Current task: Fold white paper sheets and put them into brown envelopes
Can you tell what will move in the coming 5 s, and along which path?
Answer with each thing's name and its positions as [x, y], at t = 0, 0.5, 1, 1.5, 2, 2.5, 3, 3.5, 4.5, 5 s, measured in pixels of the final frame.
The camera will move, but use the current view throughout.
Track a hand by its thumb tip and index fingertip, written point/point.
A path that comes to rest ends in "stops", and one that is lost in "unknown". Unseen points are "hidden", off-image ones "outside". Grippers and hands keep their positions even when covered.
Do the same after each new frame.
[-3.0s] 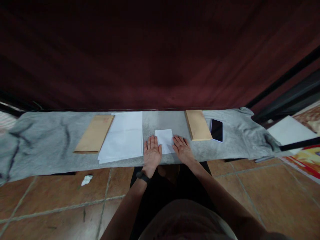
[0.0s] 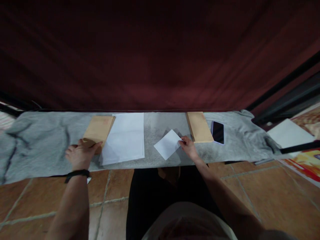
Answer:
folded white paper: [167, 145] [167, 144] [168, 143] [171, 137] [173, 139] stops
brown envelope: [97, 133] [108, 135] [120, 137] [133, 139] [128, 137] [127, 135] stops
right hand: [179, 141]/[179, 141] [179, 141]/[179, 141] [180, 140]/[180, 142] [182, 140]/[183, 141] [184, 141]/[185, 142] [184, 143]/[185, 144] [185, 145]/[186, 147] [172, 149]/[169, 142] [177, 149]/[178, 139] [177, 150]/[179, 140]

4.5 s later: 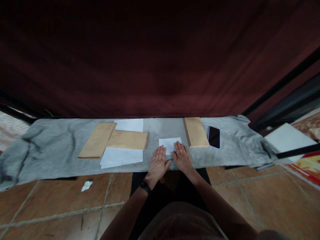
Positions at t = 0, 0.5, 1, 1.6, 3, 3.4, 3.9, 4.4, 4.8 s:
left hand: [169, 161]/[166, 149] [168, 160]/[163, 149] [167, 160]/[163, 149] [171, 160]/[171, 149] [167, 158]/[168, 147] [167, 154]/[166, 143] [164, 153]/[162, 143] stops
right hand: [174, 153]/[175, 144] [175, 154]/[176, 145] [176, 155]/[178, 145] [174, 156]/[172, 147] [171, 155]/[169, 147] [172, 153]/[172, 145] [175, 150]/[175, 142] [169, 148]/[169, 141] [171, 148]/[172, 140]

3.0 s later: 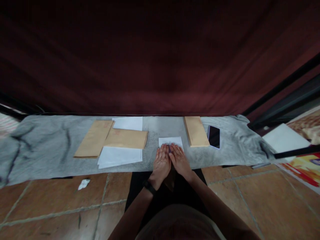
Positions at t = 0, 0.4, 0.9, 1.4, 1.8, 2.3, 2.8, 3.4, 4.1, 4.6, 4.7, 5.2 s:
left hand: [167, 158]/[168, 147] [167, 153]/[166, 143] [164, 152]/[162, 142] [165, 153]/[162, 143] [165, 153]/[163, 143] [165, 153]/[163, 143] [169, 155]/[168, 145] [168, 158]/[162, 147] [174, 155]/[173, 145] [172, 160]/[173, 149] [172, 160]/[173, 149] [171, 160]/[167, 149]
right hand: [171, 155]/[169, 146] [172, 153]/[172, 144] [175, 150]/[175, 142] [169, 148]/[169, 140] [171, 148]/[172, 140] [175, 151]/[176, 142] [178, 151]/[179, 143] [178, 151]/[179, 143] [178, 152]/[179, 143] [175, 158]/[173, 148] [174, 158]/[172, 149] [176, 158]/[176, 148]

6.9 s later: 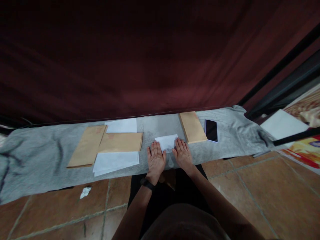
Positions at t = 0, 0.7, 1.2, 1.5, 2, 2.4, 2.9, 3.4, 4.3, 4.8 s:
folded white paper: [167, 144] [167, 144] [166, 144] [166, 144] [166, 145] [165, 146] [167, 136] [163, 146] stops
left hand: [164, 152]/[158, 142] [167, 149]/[167, 140] [165, 147]/[162, 138] [161, 148]/[157, 139] [158, 144]/[153, 137] [158, 143]/[160, 141] [158, 140]/[160, 139] [153, 157]/[158, 155] [164, 163]/[162, 151] [163, 163]/[156, 152]
right hand: [173, 150]/[175, 140] [170, 146]/[169, 138] [170, 144]/[171, 136] [171, 144]/[174, 136] [172, 144]/[175, 136] [172, 144]/[174, 136] [179, 141]/[180, 129] [172, 156]/[169, 148] [167, 160]/[164, 151] [172, 158]/[172, 147]

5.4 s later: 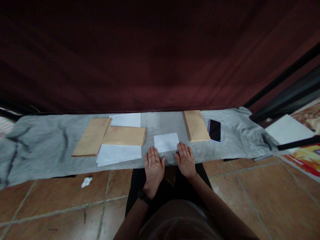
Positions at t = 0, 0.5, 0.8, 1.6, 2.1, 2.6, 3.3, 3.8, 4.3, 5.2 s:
left hand: [163, 158]/[156, 148] [169, 155]/[167, 143] [170, 154]/[169, 143] [165, 152]/[160, 142] [165, 151]/[155, 143] [165, 151]/[155, 143] [167, 150]/[166, 141] [163, 148]/[157, 139] [161, 148]/[154, 139] [164, 144]/[160, 136]
right hand: [176, 155]/[178, 144] [176, 155]/[178, 145] [174, 153]/[172, 143] [171, 150]/[173, 140] [174, 149]/[178, 140] [175, 148]/[178, 139] [168, 147]/[167, 139] [172, 144]/[175, 136] [174, 144]/[177, 136] [169, 142]/[170, 134]

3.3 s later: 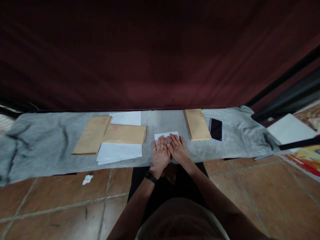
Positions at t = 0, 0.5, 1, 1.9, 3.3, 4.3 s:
left hand: [167, 149]/[166, 139] [163, 147]/[158, 137] [161, 146]/[155, 138] [165, 143]/[161, 135] [161, 143]/[155, 135] [170, 144]/[167, 135]
right hand: [169, 146]/[168, 138] [172, 143]/[176, 135] [175, 143]/[178, 135] [169, 140]/[170, 133] [165, 142]/[165, 134] [173, 140]/[175, 132]

